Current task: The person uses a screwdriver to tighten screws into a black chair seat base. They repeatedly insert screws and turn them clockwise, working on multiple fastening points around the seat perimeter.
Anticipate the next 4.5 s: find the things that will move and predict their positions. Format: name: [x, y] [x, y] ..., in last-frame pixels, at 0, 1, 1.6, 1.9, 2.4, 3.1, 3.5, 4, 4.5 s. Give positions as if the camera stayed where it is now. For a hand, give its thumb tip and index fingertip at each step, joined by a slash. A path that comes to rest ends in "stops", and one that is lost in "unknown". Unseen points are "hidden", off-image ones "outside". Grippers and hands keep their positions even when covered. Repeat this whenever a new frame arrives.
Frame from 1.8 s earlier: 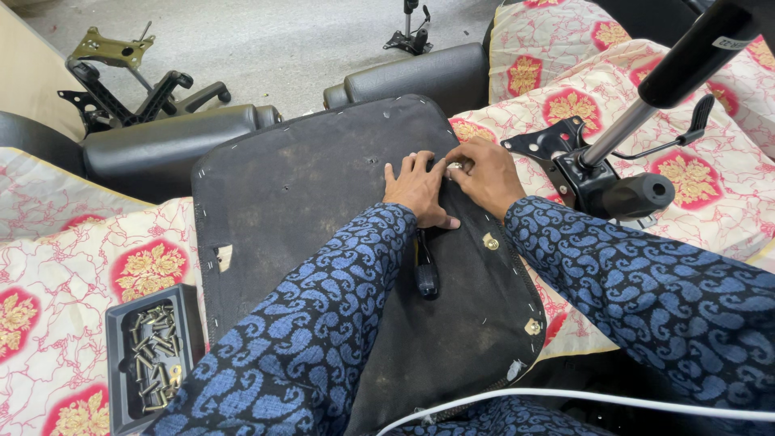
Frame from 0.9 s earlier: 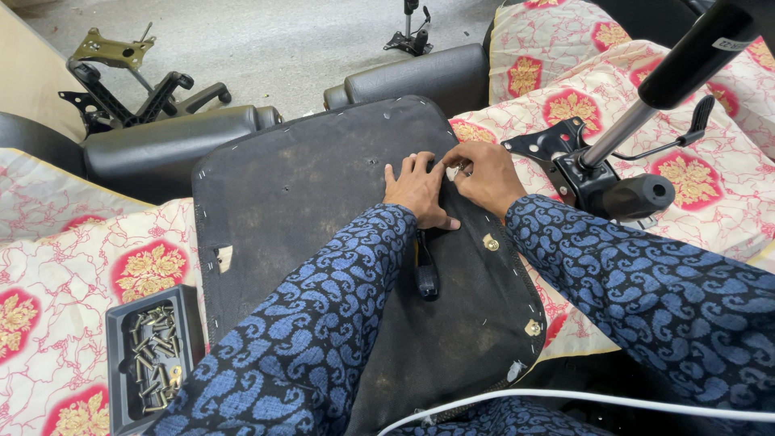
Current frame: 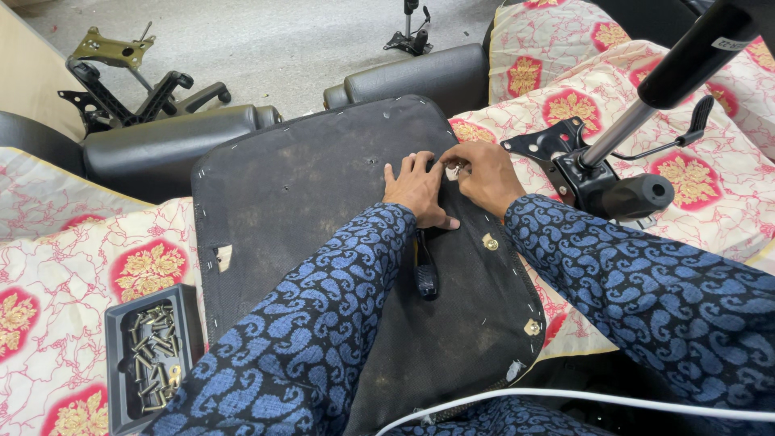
small metal screw: [458, 167] [457, 167] [457, 166] [458, 168] [456, 166] [459, 158] [448, 171] [394, 210] [199, 272]
left hand: [455, 231]/[443, 159] [455, 231]/[441, 159] [455, 232]/[441, 160] [455, 231]/[442, 161] [456, 232]/[442, 160] [457, 231]/[442, 159] [458, 206]/[437, 146] [397, 211]/[391, 206] [193, 269]/[203, 274]
right hand: [458, 168]/[445, 157] [454, 169]/[445, 156] [454, 168]/[450, 149] [459, 172]/[442, 155] [459, 170]/[442, 153] [459, 158]/[441, 142] [454, 162]/[454, 151] [398, 201]/[398, 196] [322, 236]/[316, 232]

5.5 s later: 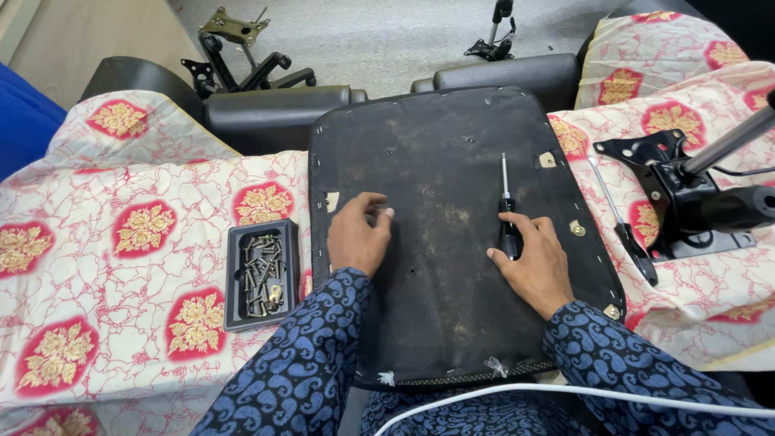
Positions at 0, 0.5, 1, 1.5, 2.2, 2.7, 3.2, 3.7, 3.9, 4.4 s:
black-handled screwdriver: [507, 208] [571, 199] [678, 185] [673, 174] [632, 159] [647, 165] [638, 163] [634, 168] [632, 164] [641, 157]
small metal screw: [578, 228] [578, 228] [578, 228] [578, 228] [565, 220] stops
left hand: [387, 210]/[380, 199] [499, 250]/[494, 193] [526, 282]/[556, 206] [523, 283]/[562, 215] [522, 284]/[558, 216] [521, 283]/[557, 214] [518, 283]/[555, 215] [520, 281]/[552, 214] stops
right hand: [490, 252]/[505, 214] [583, 217]/[603, 195] [669, 185]/[705, 156] [655, 179]/[689, 144] [619, 153]/[631, 126] [650, 158]/[660, 137] [649, 153]/[653, 133] [664, 148]/[664, 141] [671, 146]/[668, 132] [681, 146]/[675, 130]

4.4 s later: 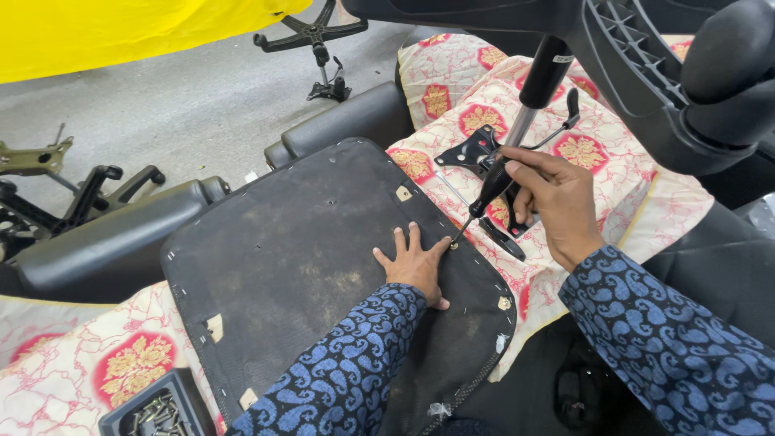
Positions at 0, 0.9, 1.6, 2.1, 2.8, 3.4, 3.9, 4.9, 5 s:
right hand: [510, 170]/[502, 156] [506, 165]/[489, 151] [492, 161]/[485, 148] [493, 163]/[486, 148] [499, 159]/[488, 146] [488, 160]/[483, 152] [494, 157]/[491, 147] [492, 153]/[487, 143] [492, 154]/[484, 140]

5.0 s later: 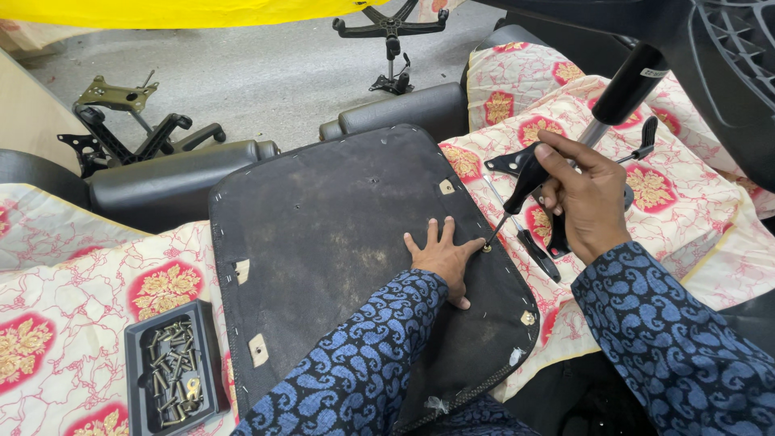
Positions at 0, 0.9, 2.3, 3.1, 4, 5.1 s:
left hand: [466, 310]/[483, 240] [464, 310]/[482, 238] [460, 307]/[476, 237] [466, 307]/[452, 232] stops
right hand: [541, 151]/[536, 137] [553, 146]/[543, 146] [563, 164]/[552, 146] [550, 160]/[552, 150] [560, 156]/[554, 147] [547, 159]/[551, 160]

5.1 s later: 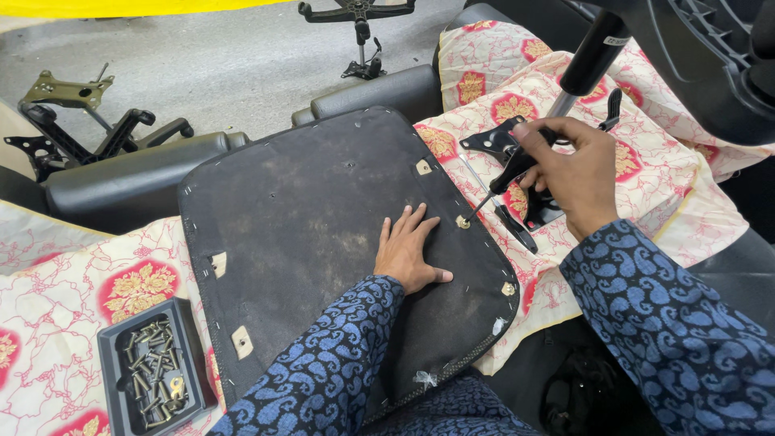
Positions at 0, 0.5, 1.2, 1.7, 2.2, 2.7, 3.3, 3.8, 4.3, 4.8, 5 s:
right hand: [520, 136]/[524, 137] [510, 125]/[514, 123] [503, 140]/[506, 123] [497, 147]/[499, 133] [500, 144]/[506, 121] [503, 153]/[512, 118] [508, 143]/[509, 113] [509, 144]/[512, 117] [516, 146]/[517, 119] [522, 151]/[525, 122] [521, 162]/[521, 118]

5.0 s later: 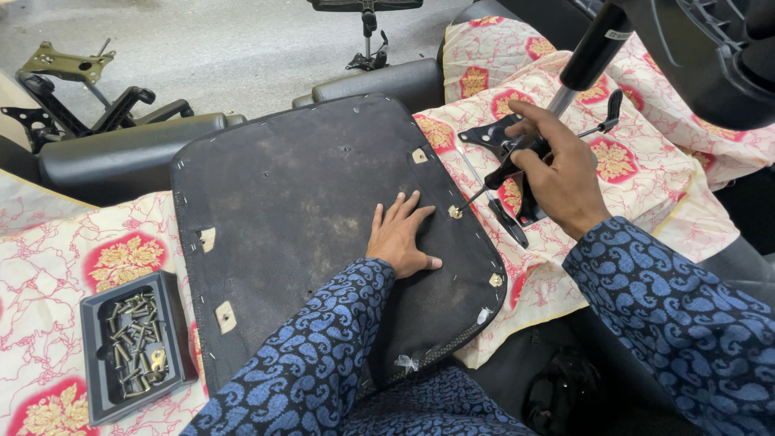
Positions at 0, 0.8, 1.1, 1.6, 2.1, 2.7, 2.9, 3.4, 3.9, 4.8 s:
black-handled screwdriver: [500, 174] [501, 174] [499, 171] [499, 170] [500, 170] [498, 168] [500, 172] [496, 167] [499, 163] [490, 155]
left hand: [439, 268]/[431, 207] [439, 267]/[433, 208] [440, 267]/[432, 208] [439, 267]/[432, 207] [439, 266]/[433, 207] [439, 266]/[433, 205] [439, 265]/[434, 206] [440, 264]/[433, 205] [445, 258]/[433, 203] [457, 233]/[429, 193]
right hand: [515, 148]/[517, 103] [516, 131]/[510, 99] [511, 125]/[509, 123] [512, 123]/[508, 109] [510, 128]/[509, 101] [507, 146]/[501, 98] [513, 133]/[505, 105] [511, 133]/[506, 92] [521, 148]/[513, 92] [494, 132]/[487, 86]

